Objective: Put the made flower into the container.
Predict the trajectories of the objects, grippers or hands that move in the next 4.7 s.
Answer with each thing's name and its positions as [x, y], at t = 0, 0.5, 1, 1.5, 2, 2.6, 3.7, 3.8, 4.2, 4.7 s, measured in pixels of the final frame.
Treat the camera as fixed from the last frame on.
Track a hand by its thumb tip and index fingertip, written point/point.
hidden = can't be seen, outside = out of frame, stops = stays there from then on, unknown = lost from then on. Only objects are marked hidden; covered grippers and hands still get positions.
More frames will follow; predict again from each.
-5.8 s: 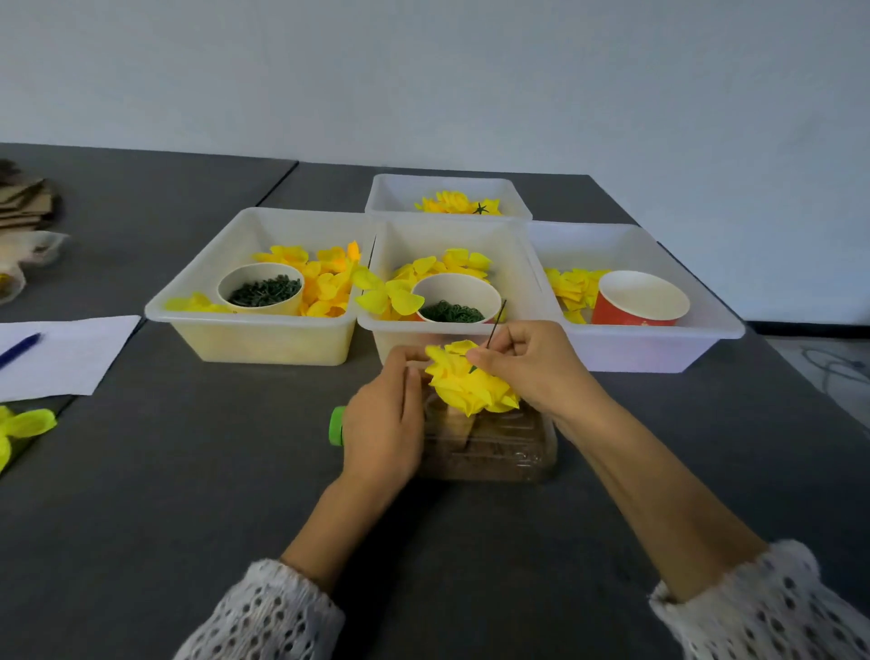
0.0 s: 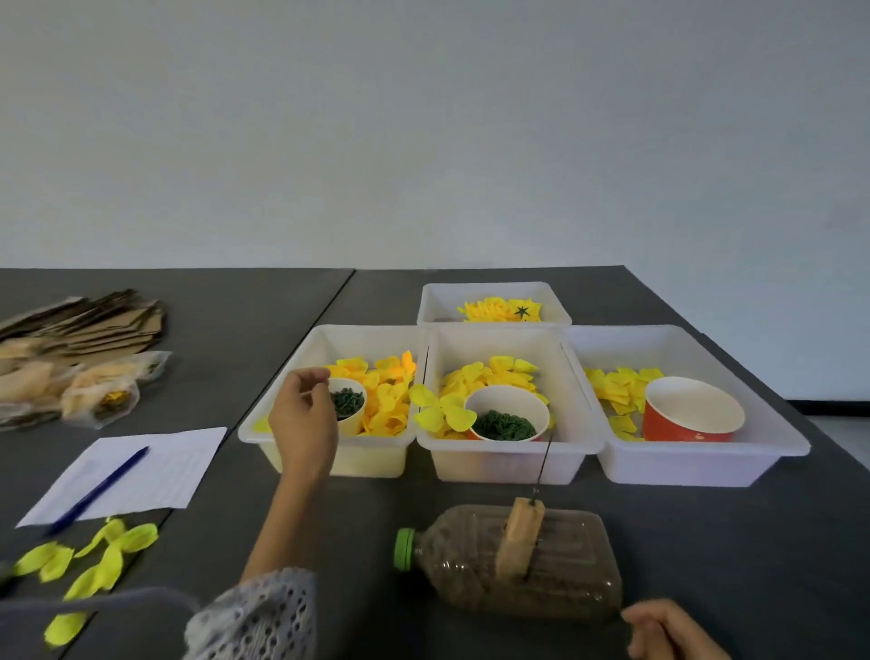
tiny dark green plastic stem piece: hidden hidden hidden [378, 347] [557, 417] [566, 421] [562, 430] [557, 434] [549, 448] [542, 454]

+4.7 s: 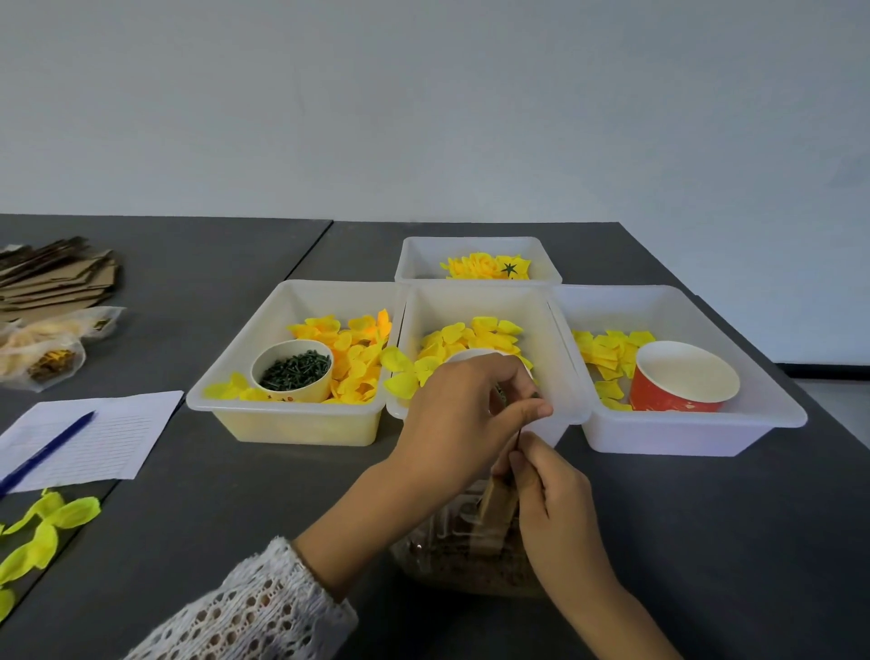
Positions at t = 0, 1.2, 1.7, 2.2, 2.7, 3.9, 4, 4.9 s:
tiny dark green plastic stem piece: [521, 427] [510, 474] stops
small yellow four-lobed petal: hidden hidden hidden [368, 314] [309, 309] [522, 361] [523, 366] [536, 384]
left hand: [551, 401]/[530, 406] [501, 436]/[509, 417] [372, 373]/[351, 358] [346, 314]/[331, 332] [335, 309]/[282, 330] [528, 362]/[527, 347] [527, 367]/[525, 347] [539, 384]/[527, 343]
right hand: [513, 455]/[496, 471] [558, 462]/[549, 439] [585, 482]/[569, 470] [600, 494]/[581, 482] [606, 507]/[586, 499] [555, 380]/[521, 380] [562, 367]/[521, 376] [563, 351]/[533, 355]

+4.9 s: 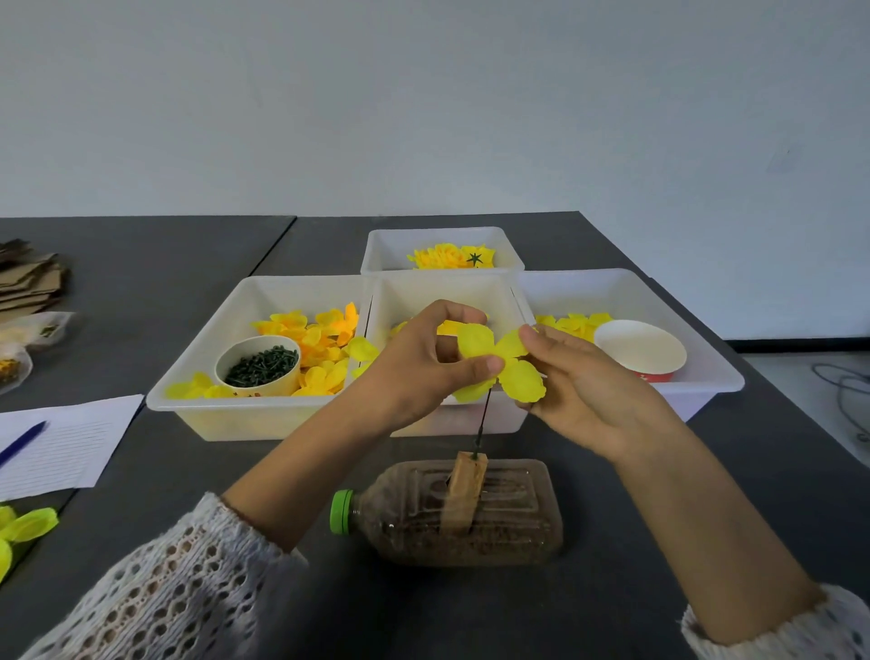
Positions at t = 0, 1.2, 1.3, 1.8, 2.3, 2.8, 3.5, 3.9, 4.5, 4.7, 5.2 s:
small yellow four-lobed petal: [495, 362] [487, 390] [486, 390] [484, 433] [479, 456] [481, 455] stops
small green plastic cage cap: hidden hidden hidden hidden hidden hidden hidden [450, 323] [493, 384] [496, 391] [491, 394]
left hand: [498, 361]/[486, 324] [465, 376]/[463, 352] [466, 377]/[464, 355] [459, 418]/[456, 393] [452, 427]/[447, 413] [496, 432]/[510, 442] [511, 437]/[488, 449] stops
right hand: [518, 328]/[491, 335] [502, 373]/[493, 388] [503, 374]/[492, 388] [505, 409]/[496, 426] [517, 419]/[511, 442] [460, 357]/[449, 367] [437, 372]/[422, 383] [452, 331]/[448, 325] [480, 372]/[484, 376] [482, 377]/[487, 381] [483, 368]/[479, 383]

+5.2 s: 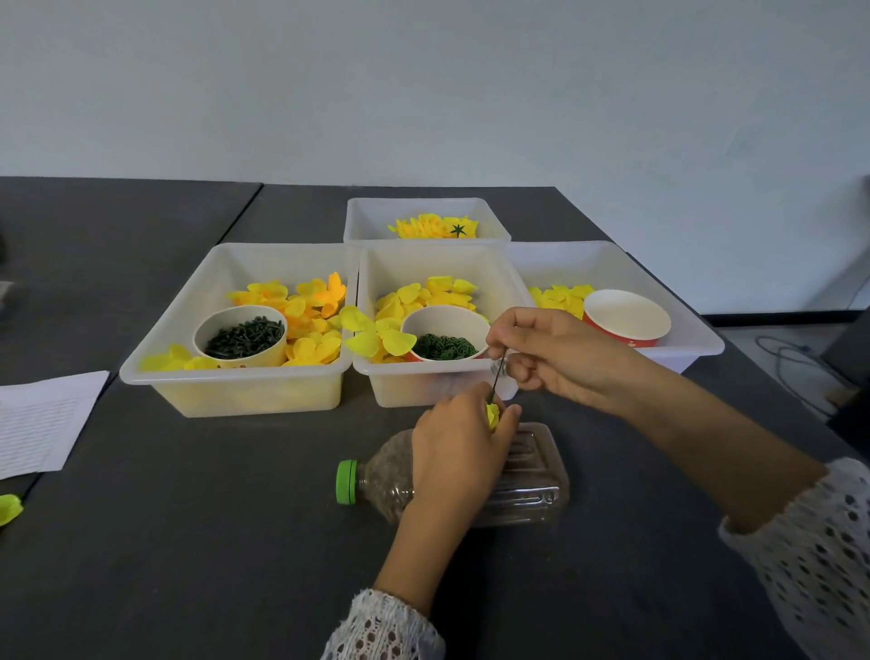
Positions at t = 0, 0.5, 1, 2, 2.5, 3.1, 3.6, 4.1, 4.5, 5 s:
small green plastic cage cap: [500, 358] [492, 398] [491, 410] [488, 409] [488, 409] [488, 409] hidden hidden hidden hidden
rounded yellow four-lobed petal: [375, 333] [375, 333] [375, 333] [434, 261] [504, 350] [510, 347] [491, 404] [487, 425] stops
left hand: [516, 400]/[495, 410] [516, 407]/[484, 389] [515, 404]/[481, 389] [540, 410]/[487, 351] [467, 332]/[483, 374] [466, 341]/[485, 388] [456, 393]/[451, 432] [434, 351]/[432, 392] [426, 333]/[426, 366] [399, 294]/[435, 311]
right hand: [494, 331]/[490, 347] [476, 390]/[486, 392] [498, 401]/[484, 400] [449, 233]/[445, 263] [509, 323]/[510, 350] [522, 319]/[522, 349] [506, 384]/[527, 414] [491, 255]/[497, 282] [463, 277]/[461, 271] [500, 240]/[502, 271]

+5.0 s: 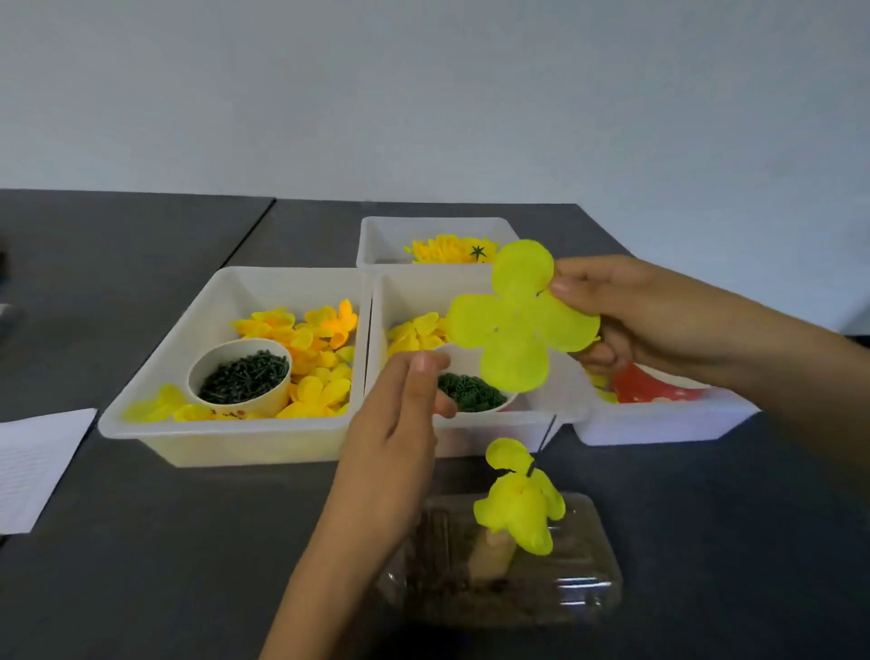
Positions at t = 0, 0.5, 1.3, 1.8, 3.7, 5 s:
rounded yellow four-lobed petal: [521, 316] [524, 414] [523, 425] [528, 417] [497, 483] [497, 483]
left hand: [421, 356]/[464, 373] [477, 411]/[493, 462] [515, 468]/[542, 516] [521, 462]/[543, 510] unknown
right hand: [546, 289]/[545, 324] [579, 396]/[599, 435] [556, 391]/[577, 428] [568, 368]/[584, 406] unknown

